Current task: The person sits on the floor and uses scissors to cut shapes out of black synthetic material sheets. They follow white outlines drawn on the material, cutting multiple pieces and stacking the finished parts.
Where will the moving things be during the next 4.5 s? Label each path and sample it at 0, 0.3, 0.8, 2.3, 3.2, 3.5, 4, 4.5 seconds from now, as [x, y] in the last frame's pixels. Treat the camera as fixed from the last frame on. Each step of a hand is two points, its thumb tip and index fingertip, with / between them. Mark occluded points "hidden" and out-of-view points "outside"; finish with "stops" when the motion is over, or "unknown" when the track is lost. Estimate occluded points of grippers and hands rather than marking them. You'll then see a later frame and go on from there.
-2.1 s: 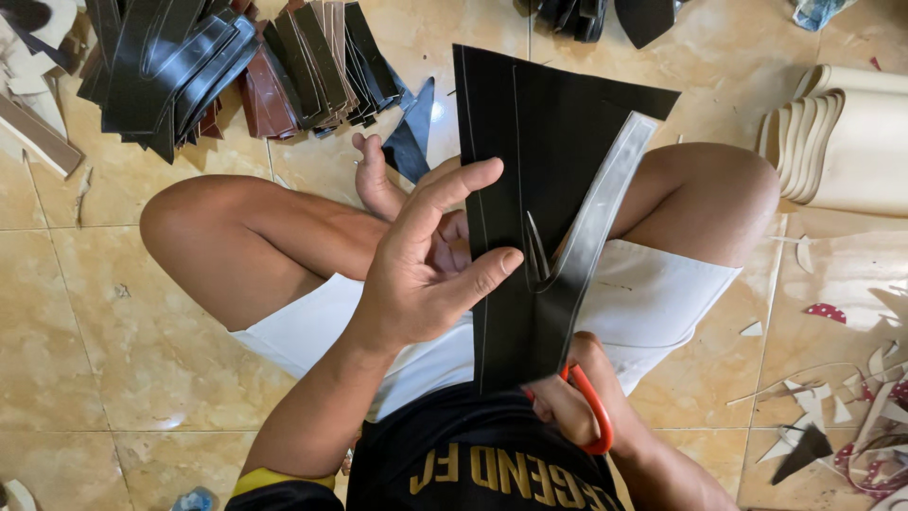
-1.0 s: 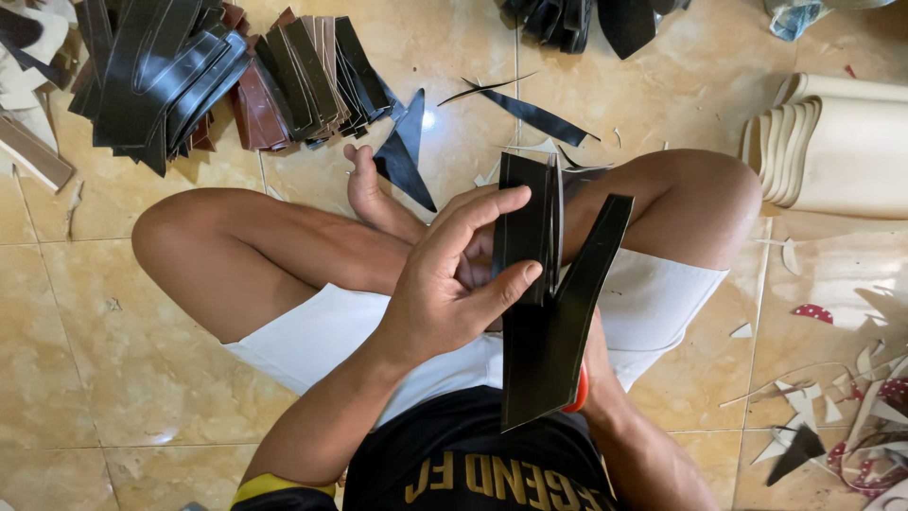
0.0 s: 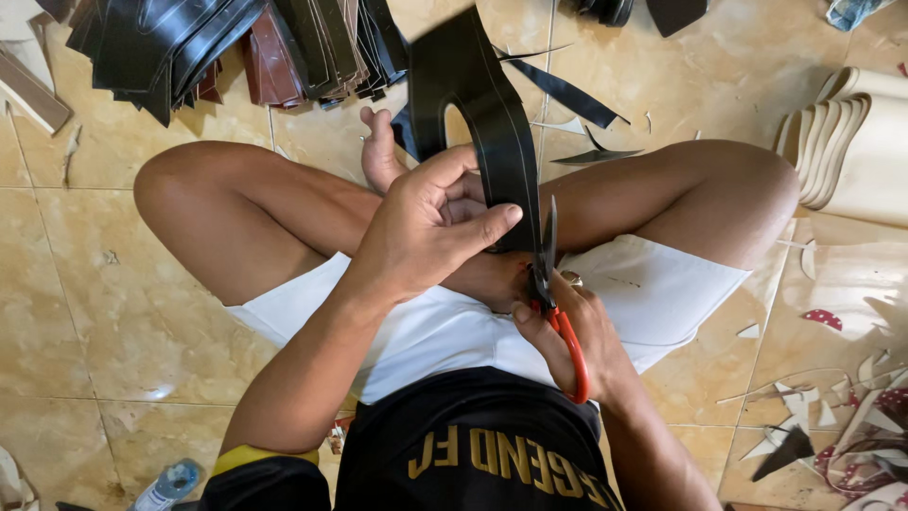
red-handled scissors: [548, 298] [549, 292] [553, 298] [572, 289] [583, 276] [602, 276] [550, 304] [559, 314]
black V-shaped piece: [482, 121] [496, 121] [511, 108] [533, 192] [554, 230] [482, 125] [520, 136] [521, 146]
left hand: [511, 216]/[511, 169] [523, 224]/[521, 145] [523, 206]/[506, 124] [545, 246]/[537, 149] [552, 250]/[556, 181] [464, 171]/[448, 83] [506, 208]/[495, 122] [513, 219]/[505, 118]
right hand: [519, 309]/[532, 292] [520, 304]/[529, 294] [521, 298]/[530, 313] [527, 315]/[533, 297] [538, 302]/[538, 299] [572, 281]/[567, 284] [521, 312]/[522, 313] [530, 312]/[537, 335]

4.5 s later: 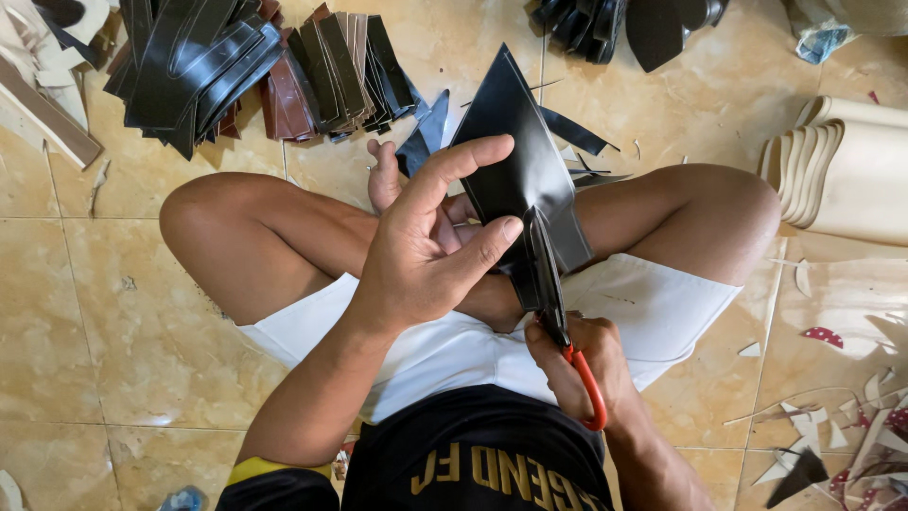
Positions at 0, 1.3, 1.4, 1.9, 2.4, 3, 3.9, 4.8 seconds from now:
red-handled scissors: [560, 329] [572, 304] [570, 306] [664, 320] [725, 333] [717, 324] [787, 284] [697, 290]
black V-shaped piece: [518, 170] [194, 80] [176, 75] [165, 44] [165, 44] [165, 44] hidden hidden
black triangular scrap: [426, 138] [426, 138] [426, 138] [421, 127] [426, 143] [556, 153] hidden hidden
white triangular scrap: hidden [472, 230] [472, 230] [472, 230] [472, 230] [472, 230] outside hidden
black tapered strip scrap: [573, 131] [573, 131] [573, 131] [573, 131] [573, 131] [582, 153] [602, 167] [617, 160]
right hand: [532, 327]/[540, 350] [552, 314]/[565, 317] [551, 311]/[567, 317] [635, 307]/[642, 323] [693, 325]/[687, 335] [689, 318]/[679, 334] [675, 319]/[654, 331] [681, 284]/[667, 298]

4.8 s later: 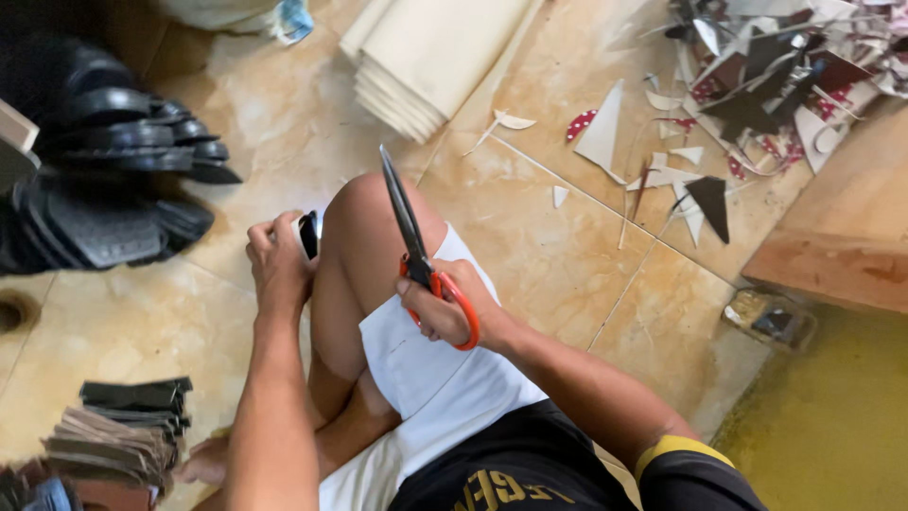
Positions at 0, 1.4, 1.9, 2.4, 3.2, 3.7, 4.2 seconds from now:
red-handled scissors: [421, 268] hidden [444, 214] [463, 209] [510, 187] [398, 99] hidden
black sheet with white outlines: hidden outside outside outside [332, 376] [359, 451] [229, 493]
sheet with cream backing: hidden hidden hidden hidden [278, 251] [300, 241] hidden
left hand: [328, 248]/[300, 217] outside outside outside [239, 490]/[295, 376] outside outside

